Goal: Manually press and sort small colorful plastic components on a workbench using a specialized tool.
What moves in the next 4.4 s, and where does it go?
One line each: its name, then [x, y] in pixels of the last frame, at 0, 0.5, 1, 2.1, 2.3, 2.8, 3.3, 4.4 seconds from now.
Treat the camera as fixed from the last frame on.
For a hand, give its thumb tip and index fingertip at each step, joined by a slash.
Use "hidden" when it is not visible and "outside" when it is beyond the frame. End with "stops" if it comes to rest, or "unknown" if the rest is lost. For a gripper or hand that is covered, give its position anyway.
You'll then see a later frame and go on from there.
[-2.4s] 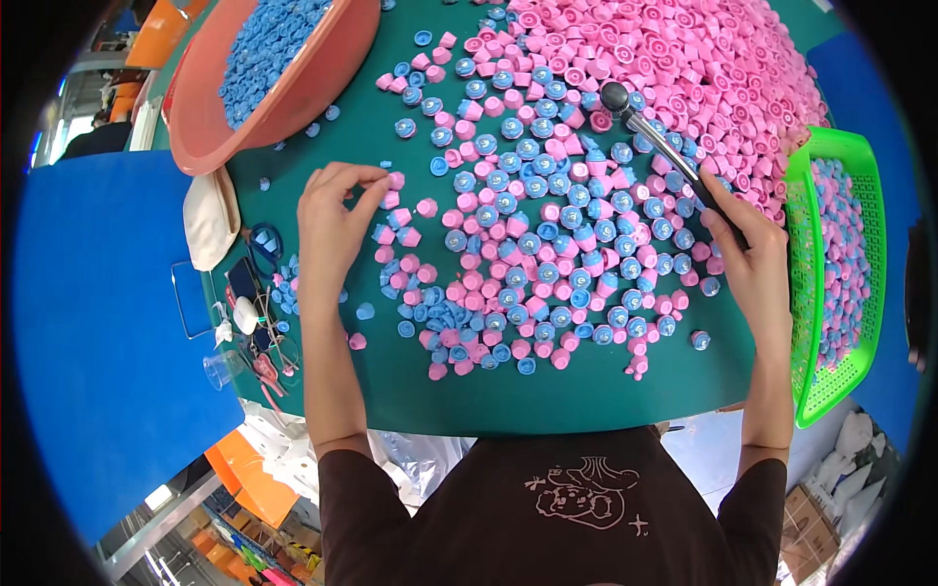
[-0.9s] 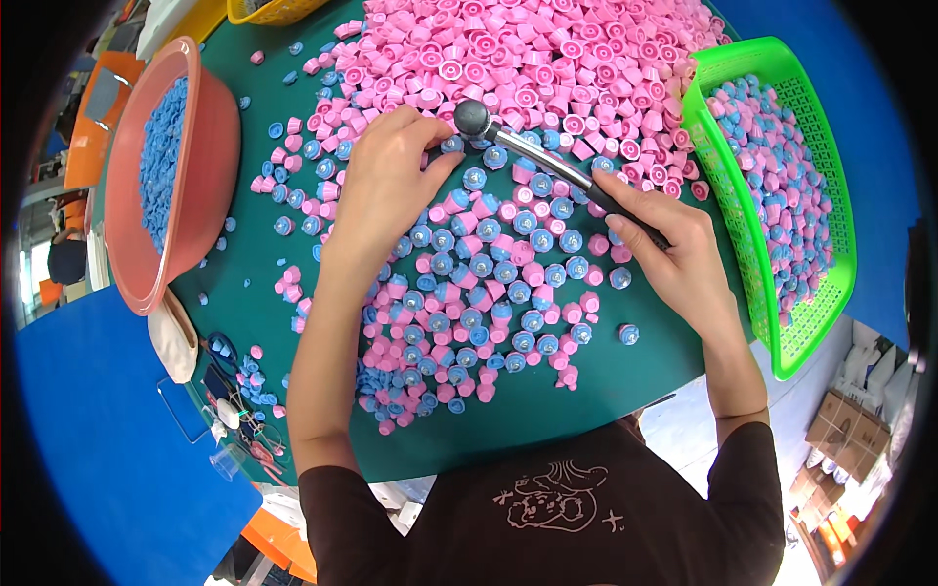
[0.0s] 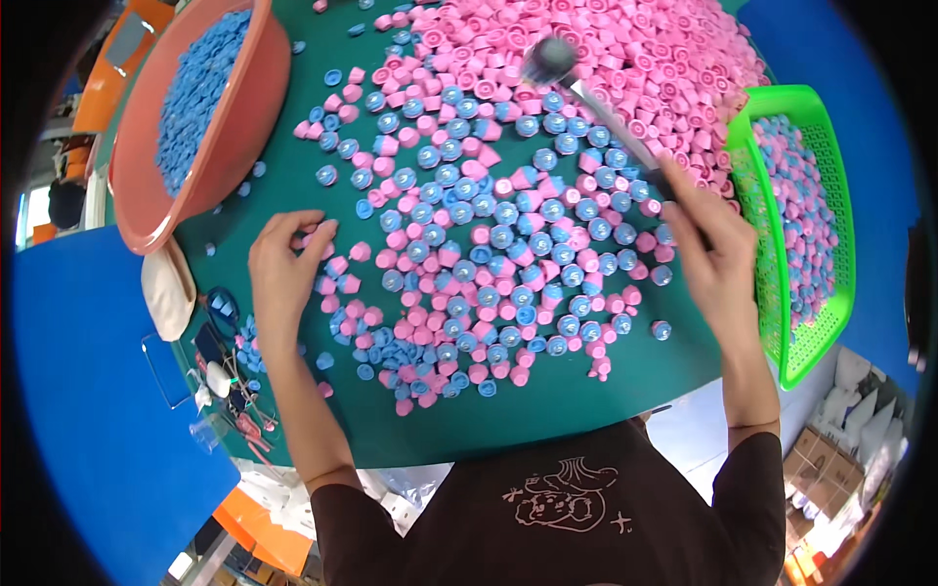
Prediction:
small mallet with black grip: [616, 129] [581, 119] [608, 142] [611, 153] [598, 157] [575, 159] [559, 163] [428, 228]
blue plastic cap: [365, 209] [365, 209] [365, 209] [354, 206] [351, 199] [349, 199] [351, 199] [334, 238]
pink plastic cup piece: [308, 237] [340, 199] [333, 224] hidden hidden hidden hidden hidden
left hand: [327, 228]/[315, 218] [350, 207]/[341, 189] [344, 232]/[337, 212] [359, 211]/[347, 194] [360, 212]/[350, 188] [354, 204]/[343, 186] [362, 205]/[349, 185] [346, 246]/[334, 227]
right hand: [661, 213]/[652, 163] [634, 171]/[621, 123] [652, 193]/[640, 147] [654, 214]/[647, 164] [647, 219]/[638, 170] [624, 219]/[611, 167] [613, 220]/[600, 168] [503, 260]/[464, 217]

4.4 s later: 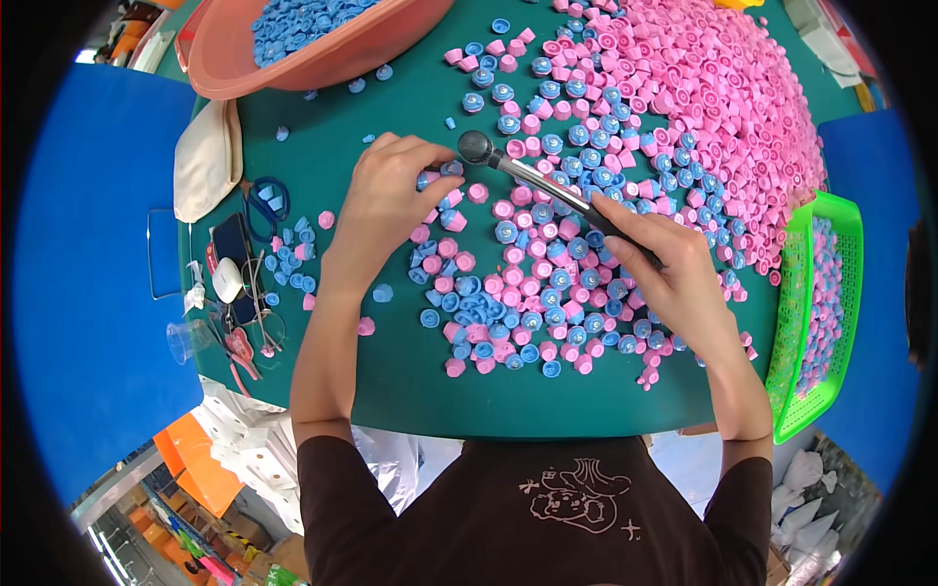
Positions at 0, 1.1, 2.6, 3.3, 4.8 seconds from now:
small mallet with black grip: [560, 195] [760, 260] [745, 278] [764, 285] [754, 268]
blue plastic cap: hidden hidden [595, 224] [717, 229] [706, 181]
left hand: [452, 183]/[446, 160] [294, 236]/[283, 227] [597, 249]/[597, 209] [709, 239]/[720, 213] [703, 201]/[709, 171]
right hand: [616, 249]/[600, 198] [756, 315]/[771, 277] [748, 330]/[763, 297] [756, 337]/[771, 306] [752, 328]/[769, 294]

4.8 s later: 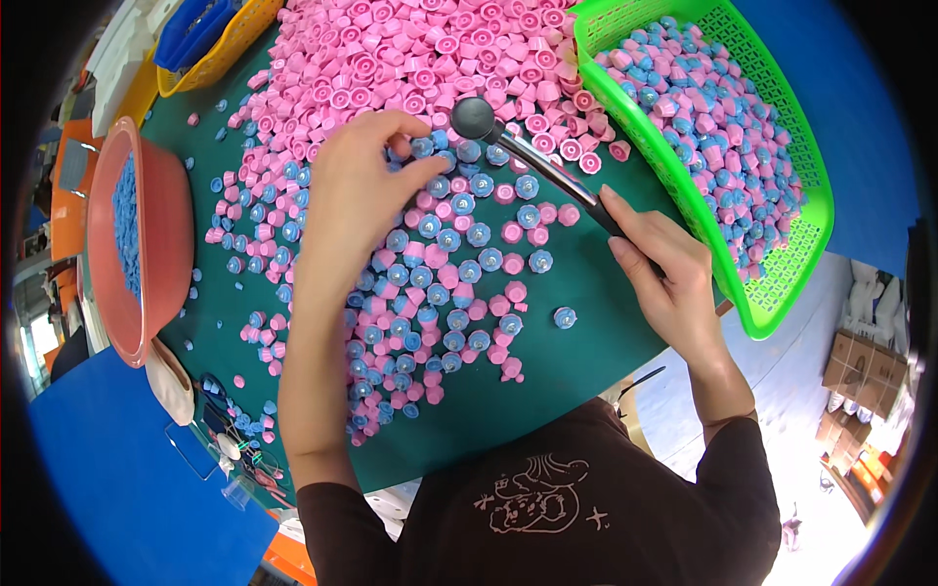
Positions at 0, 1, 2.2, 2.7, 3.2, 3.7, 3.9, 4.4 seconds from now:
small mallet with black grip: [557, 177] [552, 164] [573, 176] [572, 178] [574, 178] [555, 179] [557, 170] [607, 178]
left hand: [436, 169]/[418, 135] [324, 237]/[301, 215] [468, 157]/[453, 136] [477, 162]/[467, 137] [477, 164]/[467, 138] [410, 165]/[389, 130] [273, 248]/[257, 229] [254, 337]/[244, 328]
right hand: [612, 243]/[600, 191] [610, 231]/[591, 182] [616, 234]/[610, 185] [614, 236]/[608, 187] [619, 236]/[612, 188] [618, 237]/[602, 188] [613, 227]/[599, 177] [639, 250]/[640, 200]

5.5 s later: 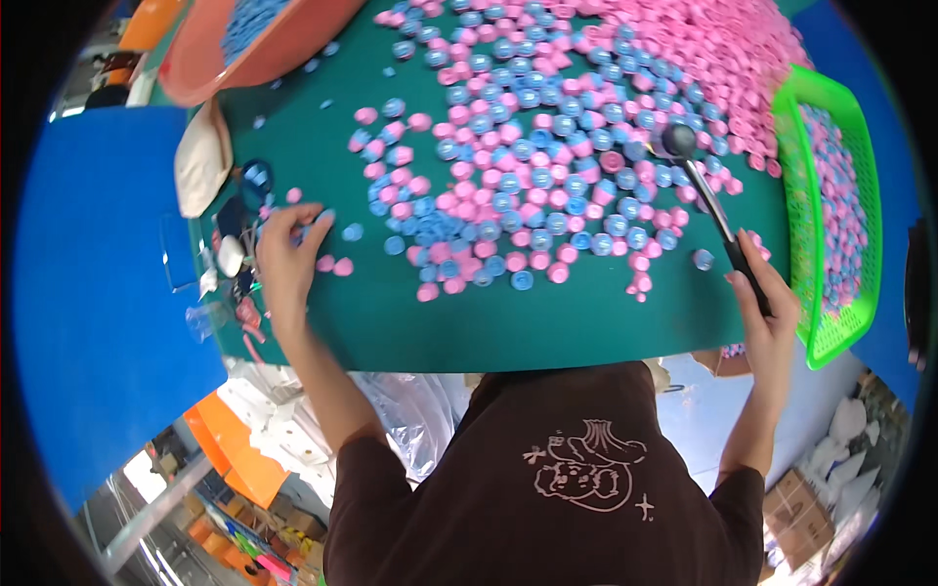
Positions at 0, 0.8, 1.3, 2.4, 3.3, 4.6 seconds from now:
small mallet with black grip: [715, 214] [684, 200] [704, 193] [694, 203] [665, 214] [712, 216]
left hand: [319, 222]/[307, 209] [323, 163]/[317, 155] [314, 74]/[289, 83] [569, 168]/[568, 143] [412, 145]/[401, 129] [590, 175]/[591, 151]
right hand: [734, 273]/[737, 230] [714, 263]/[713, 216] [719, 258]/[725, 217] [712, 268]/[718, 226] [705, 283]/[705, 233] [726, 279]/[733, 239]

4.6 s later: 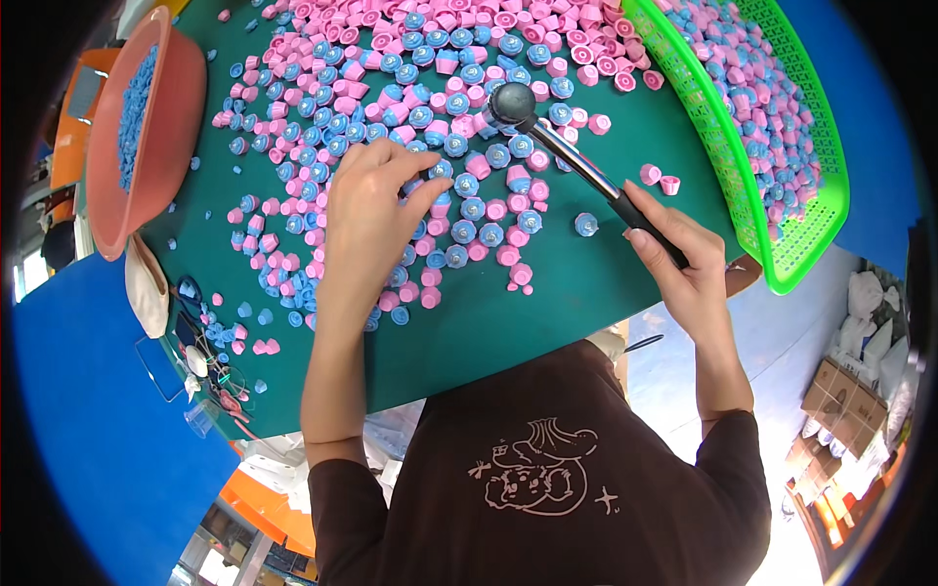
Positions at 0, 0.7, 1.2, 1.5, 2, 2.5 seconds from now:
small mallet with black grip: [589, 173] [527, 192] [333, 391] [282, 379] stops
handful of pink and blue plastic pieces: hidden hidden hidden hidden [406, 240] [479, 172]
left hand: [439, 183]/[430, 160] [305, 248]/[291, 235] [335, 380]/[340, 339] [278, 362]/[278, 367] [368, 325]/[350, 317] [400, 258]/[377, 226]
right hand: [631, 237]/[624, 189] [601, 248]/[581, 196] [437, 409]/[402, 392] [429, 272]/[412, 254] [429, 254]/[402, 248] [449, 168]/[436, 149]

